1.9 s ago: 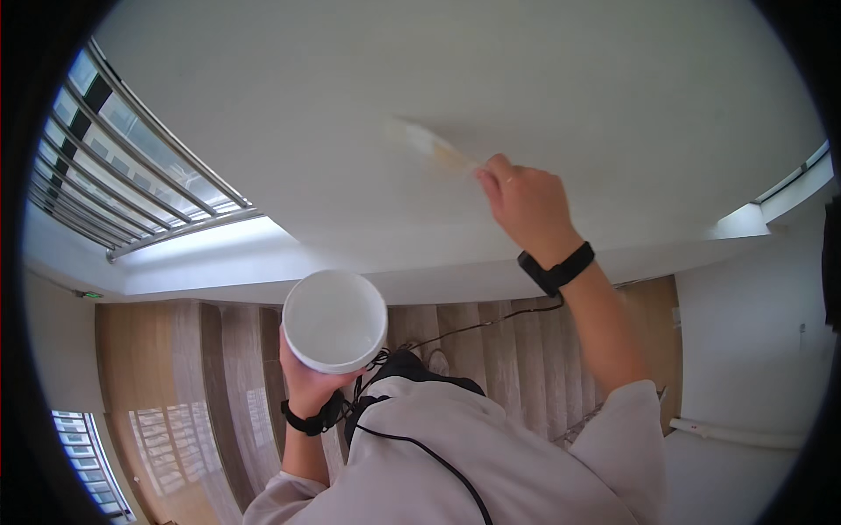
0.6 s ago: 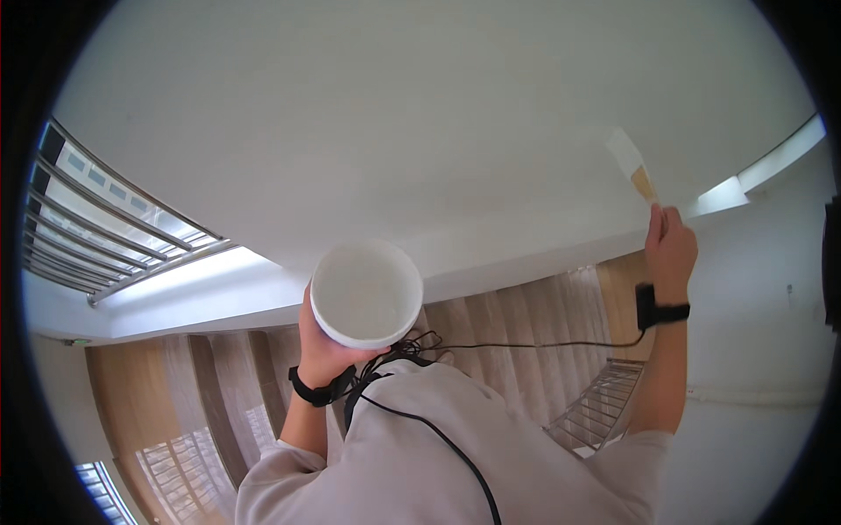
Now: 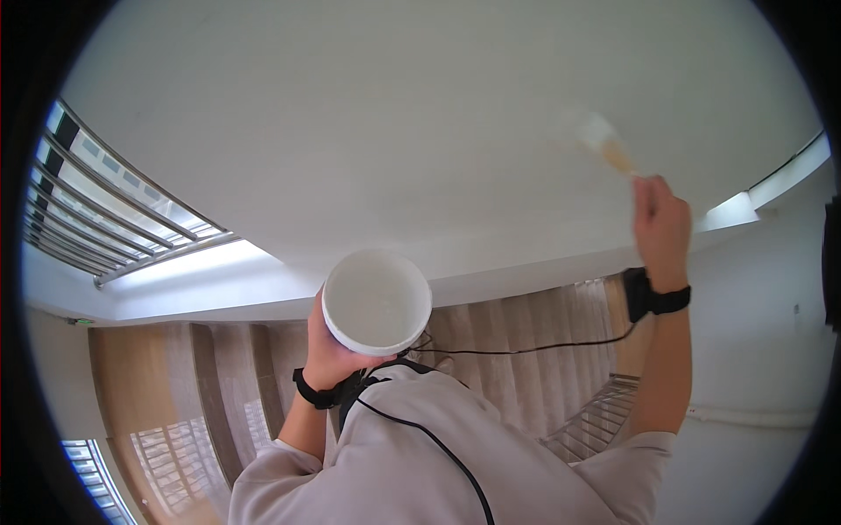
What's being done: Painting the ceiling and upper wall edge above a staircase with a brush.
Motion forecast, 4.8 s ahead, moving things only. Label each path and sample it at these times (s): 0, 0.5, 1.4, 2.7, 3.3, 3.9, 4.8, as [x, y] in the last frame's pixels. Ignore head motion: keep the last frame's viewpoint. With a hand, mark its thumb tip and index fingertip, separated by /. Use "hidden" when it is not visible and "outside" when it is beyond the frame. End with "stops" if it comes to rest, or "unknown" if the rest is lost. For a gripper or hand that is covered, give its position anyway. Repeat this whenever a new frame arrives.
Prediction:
white paint tub with blue label: [376, 302] [374, 311] [353, 310] [362, 290] [403, 316] [363, 292] [336, 301]
wooden-handled paintbrush: [616, 156] [480, 147] [553, 161] [444, 272] [415, 309] [514, 232] [521, 164]
left hand: [395, 359]/[352, 276] [395, 366]/[352, 288] [376, 363]/[331, 291] [380, 335]/[336, 261] [410, 346]/[381, 276] [386, 337]/[332, 261] [366, 349]/[312, 279]
right hand: [638, 179]/[644, 195] [525, 172]/[540, 184] [554, 213]/[572, 202] [481, 303]/[496, 312] [452, 328]/[456, 325] [555, 255]/[561, 264] [528, 215]/[541, 199]

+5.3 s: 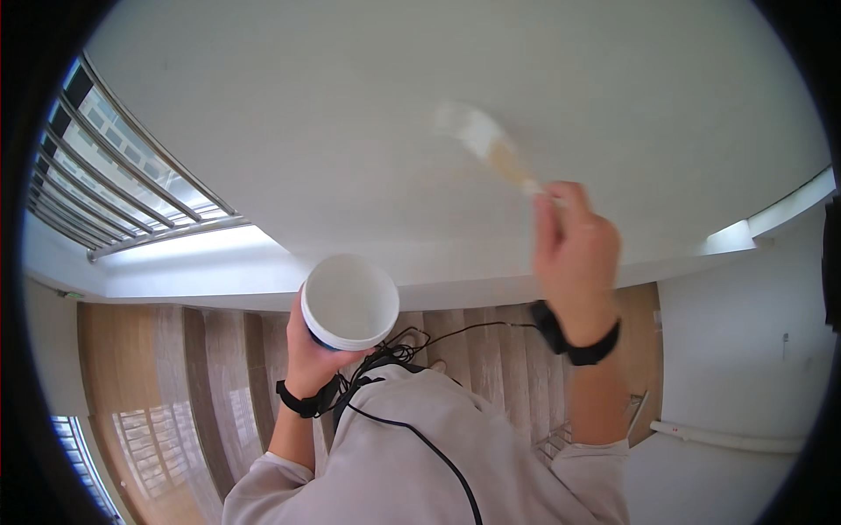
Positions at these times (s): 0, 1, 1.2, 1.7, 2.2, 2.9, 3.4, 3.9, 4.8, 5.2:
white paint tub with blue label: [350, 303] [393, 304] [408, 303] [426, 302] [410, 306] [423, 325] [434, 344] [391, 253] [348, 302] [346, 314]
wooden-handled paintbrush: [506, 161] [565, 179] [488, 162] [535, 183] [687, 212] [459, 322] [475, 354] [531, 216] [471, 218] [518, 187]
left hand: [373, 349]/[324, 279] [407, 356]/[370, 275] [422, 353]/[390, 274] [435, 352]/[409, 273] [424, 348]/[391, 277] [433, 372]/[392, 282] [438, 388]/[404, 300] [415, 315]/[362, 219] [374, 352]/[325, 279] [369, 357]/[321, 295]
right hand: [543, 197]/[549, 195] [594, 232]/[600, 220] [521, 203]/[530, 202] [572, 224]/[577, 217] [700, 241]/[700, 246] [494, 330]/[491, 317] [514, 367]/[519, 353] [584, 244]/[568, 230] [477, 274]/[475, 256] [536, 250]/[542, 228]

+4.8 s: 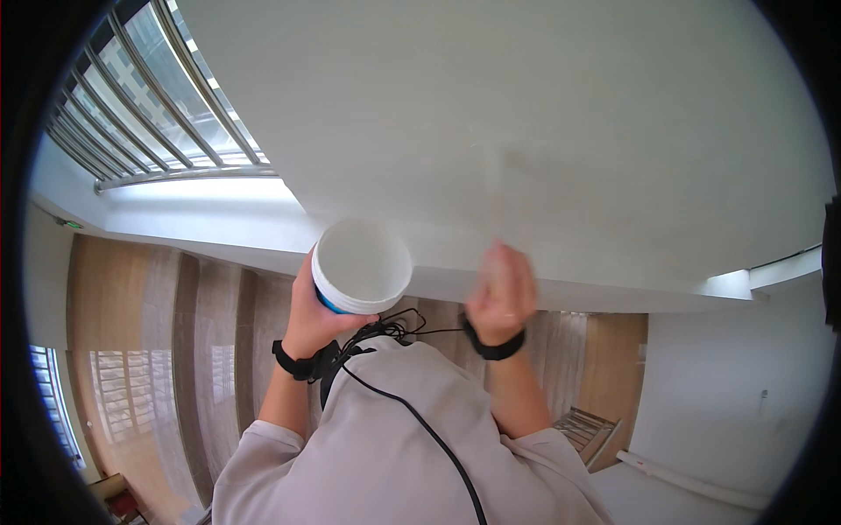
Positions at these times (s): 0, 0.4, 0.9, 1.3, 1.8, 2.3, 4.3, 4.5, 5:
white paint tub with blue label: [361, 266] [355, 279] [368, 283] [369, 281] [389, 281] [370, 286] [408, 289] [391, 294] [407, 294]
wooden-handled paintbrush: [498, 207] [546, 187] [546, 200] [500, 167] [649, 219] [415, 166] [617, 227] [426, 210] [648, 248]
left hand: [378, 320]/[342, 240] [371, 326]/[334, 256] [381, 331]/[349, 259] [382, 329]/[352, 257] [399, 333]/[375, 253] [383, 332]/[356, 266] [408, 334]/[398, 262] stops
right hand: [493, 261]/[496, 242] [552, 249]/[561, 229] [529, 252]/[540, 233] [518, 232]/[526, 208] [634, 262]/[641, 247] [435, 242]/[428, 220] [601, 270]/[610, 258] [451, 275]/[452, 252] [634, 279]/[643, 269]

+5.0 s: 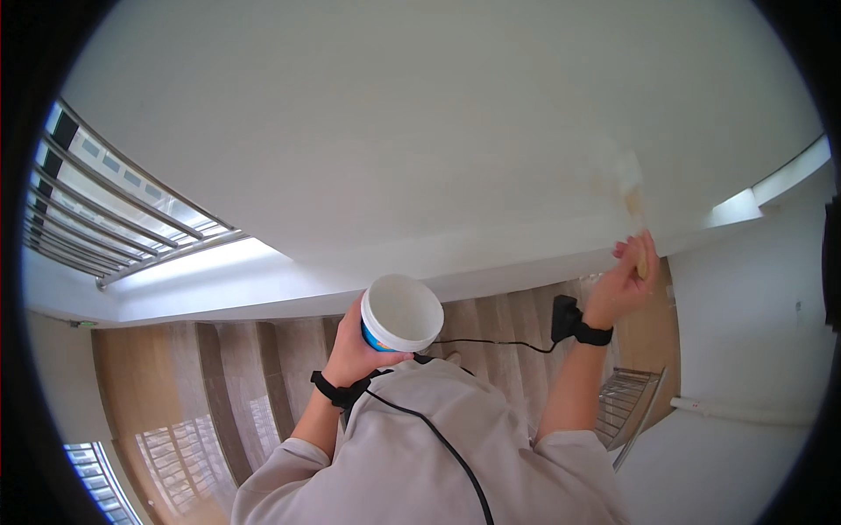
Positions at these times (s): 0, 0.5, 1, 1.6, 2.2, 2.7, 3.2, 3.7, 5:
white paint tub with blue label: [401, 314] [382, 317] [402, 306] [423, 324] [474, 295] [493, 330] [523, 359] [468, 379] [485, 436]
wooden-handled paintbrush: [633, 202] [360, 233] [659, 207] [489, 204] [526, 191] [550, 317] [554, 353] [499, 381] [500, 435]
left hand: [411, 357]/[382, 289] [415, 348]/[394, 286] [411, 347]/[387, 285] [431, 364]/[405, 302] [479, 335]/[463, 269] [507, 359]/[475, 311] [524, 380]/[513, 336] [485, 399]/[455, 369] [495, 446]/[460, 428]
right hand: [626, 240]/[633, 226] [413, 290]/[397, 271] [655, 238]/[660, 229] [509, 252]/[511, 238] [536, 247]/[541, 228] [578, 329]/[576, 322] [579, 359]/[573, 355] [518, 382]/[514, 376] [523, 433]/[520, 428]

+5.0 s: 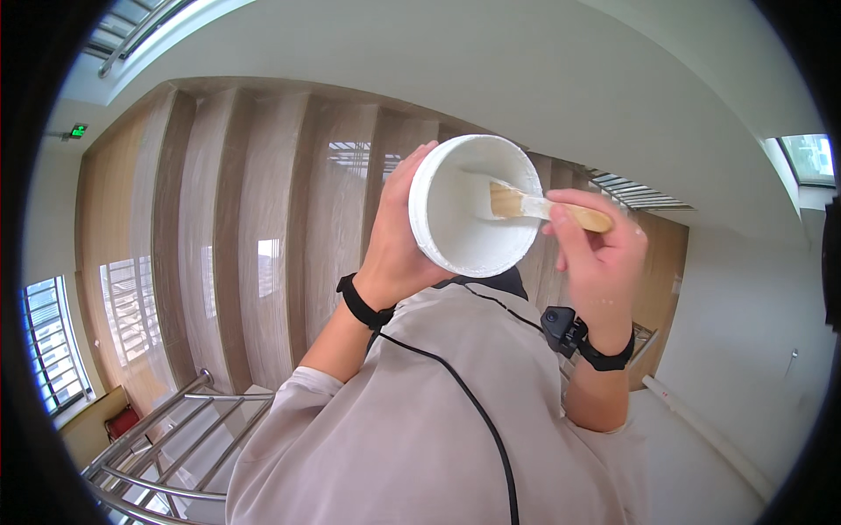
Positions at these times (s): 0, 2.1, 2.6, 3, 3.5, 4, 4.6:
white paint tub with blue label: [474, 206] outside outside outside outside outside outside
left hand: [484, 256]/[434, 151] outside outside outside [516, 3]/outside [538, 8]/outside [539, 20]/outside
right hand: [557, 209]/[552, 198] [773, 69]/[764, 56] unknown

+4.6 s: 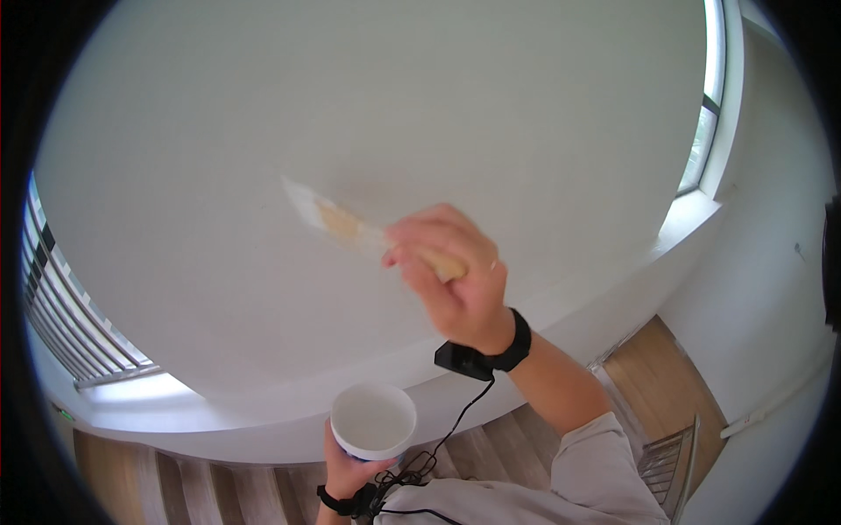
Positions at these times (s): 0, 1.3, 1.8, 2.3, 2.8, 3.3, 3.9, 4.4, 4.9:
white paint tub with blue label: [373, 421] [373, 429] [379, 414] [363, 414] [374, 415] [368, 412] [339, 387] [348, 403] [352, 402]
wooden-handled paintbrush: [339, 222] [372, 245] [420, 319] [368, 402] [386, 406] [410, 386] [482, 269] [405, 237] [333, 277]
left hand: [399, 459]/[351, 411] [398, 465]/[349, 415] [402, 457]/[350, 395] [385, 456]/[334, 379] [393, 455]/[341, 380] [386, 451]/[332, 378] [369, 425]/[307, 370] [377, 442]/[319, 388] [380, 441]/[325, 387]
right hand: [408, 253]/[397, 234] [420, 275]/[415, 258] [496, 318]/[486, 305] [394, 391]/[387, 389] [417, 395]/[413, 394] [462, 357]/[452, 356] [535, 288]/[525, 278] [454, 255]/[451, 243] [383, 309]/[373, 295]

